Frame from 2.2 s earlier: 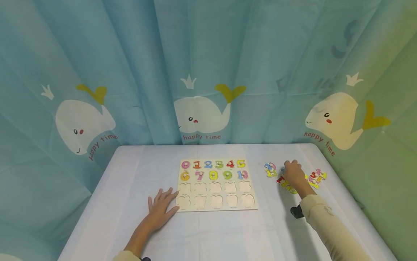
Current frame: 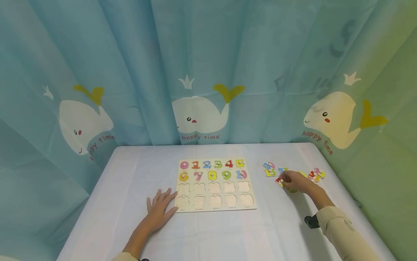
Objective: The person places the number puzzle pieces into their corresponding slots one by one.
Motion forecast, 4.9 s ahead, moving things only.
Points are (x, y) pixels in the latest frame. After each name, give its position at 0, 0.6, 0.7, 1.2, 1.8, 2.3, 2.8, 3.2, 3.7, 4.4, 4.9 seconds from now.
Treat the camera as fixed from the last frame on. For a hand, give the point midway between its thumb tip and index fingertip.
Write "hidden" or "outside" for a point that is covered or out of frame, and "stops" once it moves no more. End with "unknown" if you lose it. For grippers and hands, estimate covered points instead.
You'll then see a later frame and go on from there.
yellow and red number 11 puzzle piece: (280, 181) (274, 177) (273, 178) (265, 176) (254, 175) (240, 176) (236, 178) (232, 181) (222, 185) (205, 188) (200, 189)
right hand: (282, 184) (278, 180) (276, 180) (268, 179) (255, 176) (242, 178) (237, 179) (234, 182) (223, 186) (208, 190) (202, 192)

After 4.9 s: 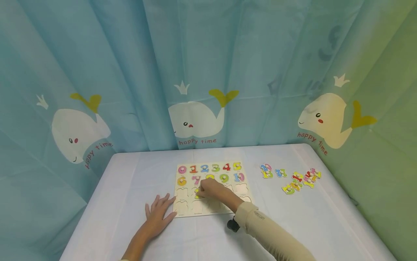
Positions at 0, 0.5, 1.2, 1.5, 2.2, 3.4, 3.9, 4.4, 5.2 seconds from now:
yellow and red number 11 puzzle piece: (198, 193) (195, 193) (181, 192) stops
green and blue number 12 puzzle piece: (281, 173) (281, 173) (281, 173) (281, 173) (281, 173) (281, 173) (280, 173) (281, 173) (255, 174)
right hand: (201, 196) (197, 196) (183, 196) (181, 195) (187, 190) (281, 173) (283, 174) (282, 174) (257, 174)

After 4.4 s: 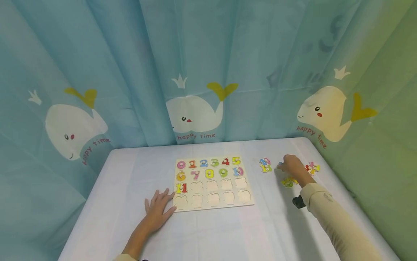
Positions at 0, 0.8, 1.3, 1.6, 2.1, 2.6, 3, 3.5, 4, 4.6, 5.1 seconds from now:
green and blue number 12 puzzle piece: (280, 167) (254, 168) (241, 171) (230, 175) (211, 185) (201, 187) (198, 186) stops
right hand: (281, 168) (256, 168) (244, 172) (234, 176) (216, 183) (204, 188) (201, 187) (197, 186) (197, 187) (213, 173) (251, 164)

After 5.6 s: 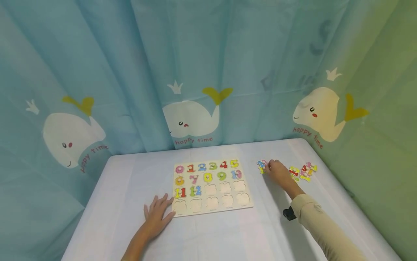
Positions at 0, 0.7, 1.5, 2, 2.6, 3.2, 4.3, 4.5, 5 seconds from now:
yellow and green number 13 puzzle piece: (263, 170) (263, 170) (263, 170) (263, 169) (256, 171) (234, 184) (208, 189) stops
right hand: (269, 168) (290, 170) (291, 174) (266, 170) (260, 173) (236, 183) (210, 189) stops

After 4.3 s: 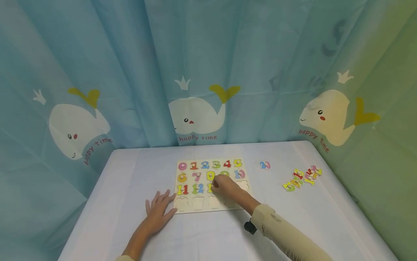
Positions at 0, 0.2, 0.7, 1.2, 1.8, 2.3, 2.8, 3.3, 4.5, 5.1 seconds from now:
right hand: (212, 188) (212, 188) (212, 187) (225, 186) (263, 179) (290, 177) (310, 179) (319, 169) (320, 175) (316, 168)

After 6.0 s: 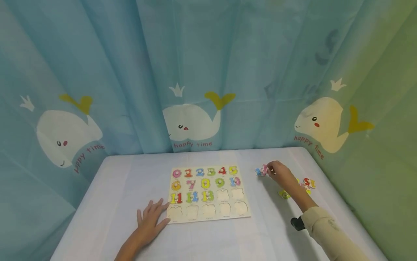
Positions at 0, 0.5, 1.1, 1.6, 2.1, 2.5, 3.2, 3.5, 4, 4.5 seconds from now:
pink and yellow number 14 puzzle piece: (267, 170) (238, 185) (223, 194) stops
orange and red number 15 puzzle piece: (309, 182) (309, 182) (309, 182) (309, 182) (309, 182) (309, 182) (307, 182) (305, 181) (291, 175) (254, 193)
right hand: (268, 171) (240, 188) (223, 195) (221, 195) (232, 192) (271, 180) (311, 184) (309, 184) (295, 178) (257, 194)

